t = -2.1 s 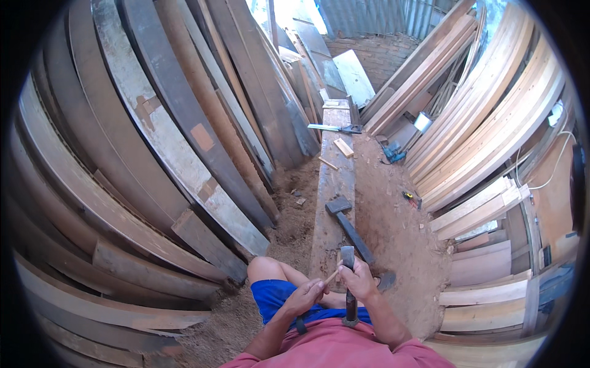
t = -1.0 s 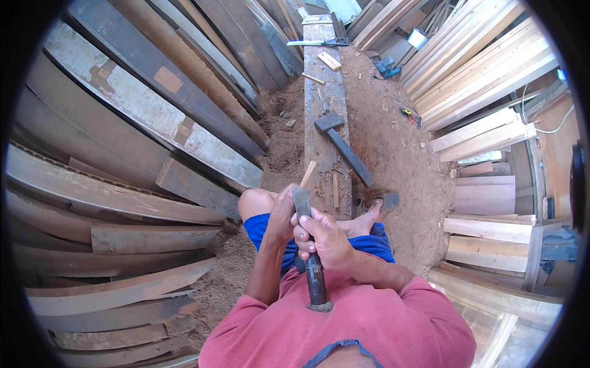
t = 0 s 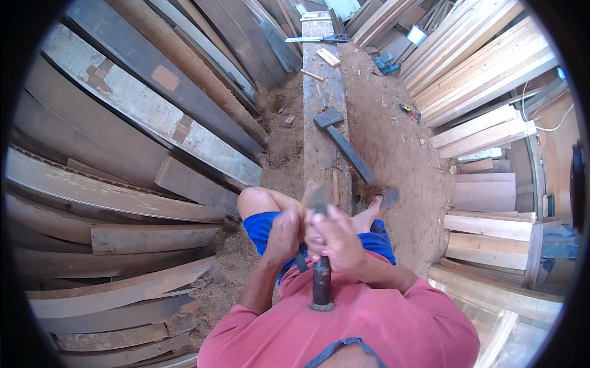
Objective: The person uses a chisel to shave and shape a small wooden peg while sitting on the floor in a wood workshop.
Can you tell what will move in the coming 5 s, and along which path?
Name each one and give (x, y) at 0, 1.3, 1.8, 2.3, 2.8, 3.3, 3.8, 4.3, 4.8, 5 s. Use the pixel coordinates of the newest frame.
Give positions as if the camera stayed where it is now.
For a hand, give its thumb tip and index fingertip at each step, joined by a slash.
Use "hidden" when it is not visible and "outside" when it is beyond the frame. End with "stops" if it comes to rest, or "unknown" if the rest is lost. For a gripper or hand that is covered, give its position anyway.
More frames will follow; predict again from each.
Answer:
chisel with dark handle: (321, 248) (305, 250) (318, 232) (341, 235) (330, 210) (304, 253) (309, 252) (320, 224) (316, 244) (344, 223)
small wooden peg: (307, 199) (301, 169) (286, 183) (294, 223) (306, 192) (294, 176) (297, 182) (290, 176) (303, 192) (303, 226)
left hand: (301, 219)/(304, 228) (282, 178)/(294, 193) (270, 191)/(289, 203) (280, 226)/(291, 243) (294, 204)/(310, 217) (280, 191)/(293, 201) (287, 199)/(297, 211) (277, 181)/(294, 191) (291, 205)/(299, 218) (295, 234)/(301, 245)
right hand: (317, 215)/(310, 221) (295, 213)/(288, 217) (316, 193)/(308, 197) (345, 203)/(333, 210) (318, 179)/(313, 179) (292, 218)/(286, 224) (303, 219)/(294, 225) (318, 187)/(310, 189) (312, 211)/(306, 218) (340, 200)/(331, 201)

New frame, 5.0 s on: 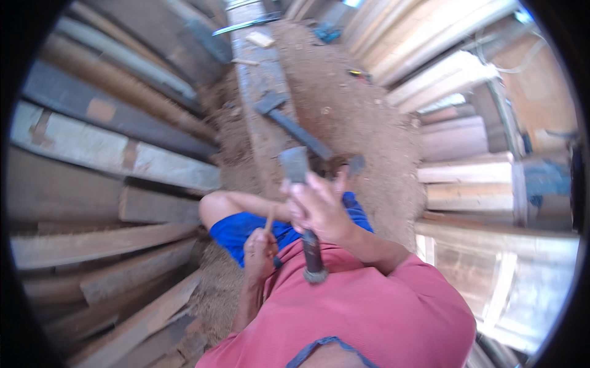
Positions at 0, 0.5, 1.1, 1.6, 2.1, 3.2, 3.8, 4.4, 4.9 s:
chisel with dark handle: (305, 216) (316, 195) (289, 232) (284, 250) (288, 231) (293, 199) (269, 243) (298, 203) (290, 202)
small wooden peg: (269, 224) (287, 192) (262, 163) (260, 177) (249, 188) (267, 197) (243, 165) (269, 201) (257, 191)
left hand: (262, 233)/(272, 243) (282, 204)/(285, 205) (258, 176)/(272, 187) (252, 198)/(266, 199) (243, 197)/(256, 202) (260, 202)/(270, 205) (234, 182)/(250, 190) (265, 207)/(269, 209) (248, 195)/(263, 204)
right hand: (295, 194)/(286, 196) (295, 182)/(297, 180) (277, 191)/(270, 196) (269, 217)/(264, 225) (275, 189)/(269, 196) (271, 183)/(272, 183) (250, 207)/(244, 211) (276, 178)/(278, 182) (289, 162)/(280, 158)

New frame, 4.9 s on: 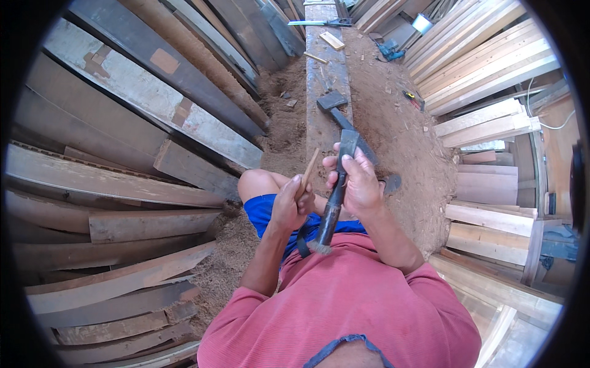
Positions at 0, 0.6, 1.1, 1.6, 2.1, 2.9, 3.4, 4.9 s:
chisel with dark handle: (337, 191) (323, 233) (346, 222) (328, 208) (324, 226) (326, 231) (343, 188) (307, 227)
small wooden peg: (307, 174) (309, 176) (298, 192) (300, 166) (308, 184) (309, 187) (317, 188) (299, 146)
left hand: (297, 175)/(309, 188) (298, 189)/(306, 200) (288, 196)/(302, 211) (289, 173)/(302, 185) (300, 186)/(303, 199) (299, 198)/(303, 208) (303, 190)/(319, 206) (281, 156)/(298, 174)
right hand: (347, 153)/(338, 148) (318, 192)/(310, 197) (349, 186)/(339, 183) (328, 169)/(319, 168) (323, 197)/(315, 200) (326, 195)/(319, 199) (327, 167)/(323, 168) (298, 186)/(292, 191)

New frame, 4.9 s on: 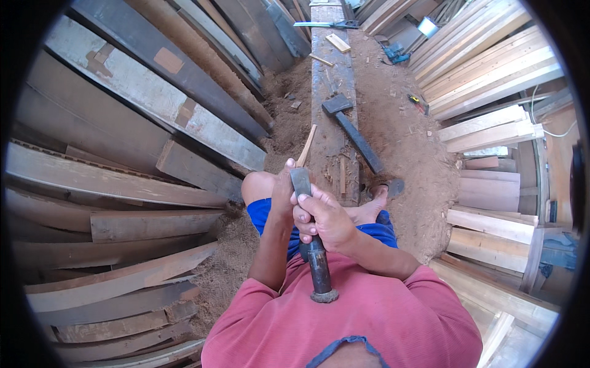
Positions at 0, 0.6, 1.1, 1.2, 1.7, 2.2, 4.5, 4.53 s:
chisel with dark handle: (312, 235) (362, 204) (361, 197) (361, 195) (336, 215) (325, 243) (339, 225) (333, 224)
small wooden peg: (305, 152) (319, 206) (335, 191) (334, 191) (321, 160) (317, 160) (314, 171) (315, 161)
left hand: (286, 161)/(303, 179) (305, 214)/(314, 232) (321, 200)/(327, 209) (320, 199)/(329, 212) (308, 171)/(322, 184) (300, 179)/(313, 194) (300, 186)/(309, 203) (297, 180)/(309, 194)
right hand: (304, 193)/(297, 198) (361, 171)/(355, 174) (350, 172)/(350, 175) (349, 168)/(349, 171) (341, 173)/(332, 171) (317, 205)/(308, 211) (340, 182)/(332, 186) (330, 185)/(322, 190)

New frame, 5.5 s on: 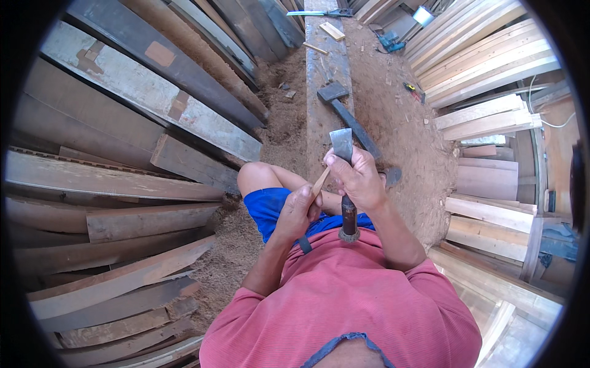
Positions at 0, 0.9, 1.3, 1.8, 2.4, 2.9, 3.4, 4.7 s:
chisel with dark handle: (346, 186) (324, 228) (343, 215) (327, 229) (349, 190) (352, 185) (320, 229) (326, 227)
small wooden peg: (320, 182) (309, 167) (300, 186) (311, 173) (321, 184) (327, 166) (314, 148) (311, 162)
left hand: (304, 186)/(317, 204) (294, 187)/(298, 201) (292, 201)/(297, 215) (300, 194)/(299, 202) (304, 191)/(316, 212) (318, 183)/(325, 194) (297, 160)/(306, 172) (303, 180)/(310, 182)
right hand: (332, 157)/(330, 163) (320, 184)/(313, 189) (343, 171)/(336, 176) (320, 189)/(314, 195) (338, 157)/(332, 160) (350, 148)/(344, 150) (311, 186)/(304, 192) (320, 184)/(311, 188)

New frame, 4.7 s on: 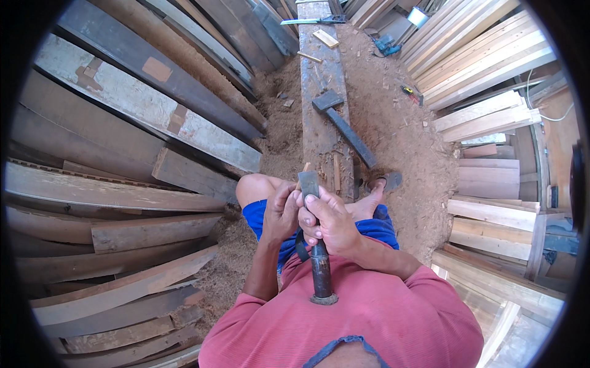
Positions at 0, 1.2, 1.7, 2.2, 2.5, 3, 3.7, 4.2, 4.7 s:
chisel with dark handle: (317, 238) (345, 212) (359, 189) (343, 205) (324, 237) (391, 220) (353, 192) (322, 239) (348, 229)
small wooden peg: (303, 175) (317, 185) (332, 187) (324, 171) (321, 166) (307, 215) (326, 168) (321, 153) (313, 198)
left hand: (296, 192)/(303, 194) (313, 196)/(312, 194) (318, 197)/(330, 206) (314, 178)/(322, 188) (307, 180)/(321, 179) (304, 223)/(307, 232) (316, 185)/(325, 198) (307, 175)/(310, 180) (302, 210)/(303, 222)
right hand: (310, 197)/(301, 201) (337, 186)/(329, 184) (346, 171)/(342, 171) (348, 169)/(339, 166) (320, 200)/(310, 204) (397, 193)/(386, 194) (357, 157)/(347, 153) (316, 201)/(308, 207) (353, 191)/(341, 196)

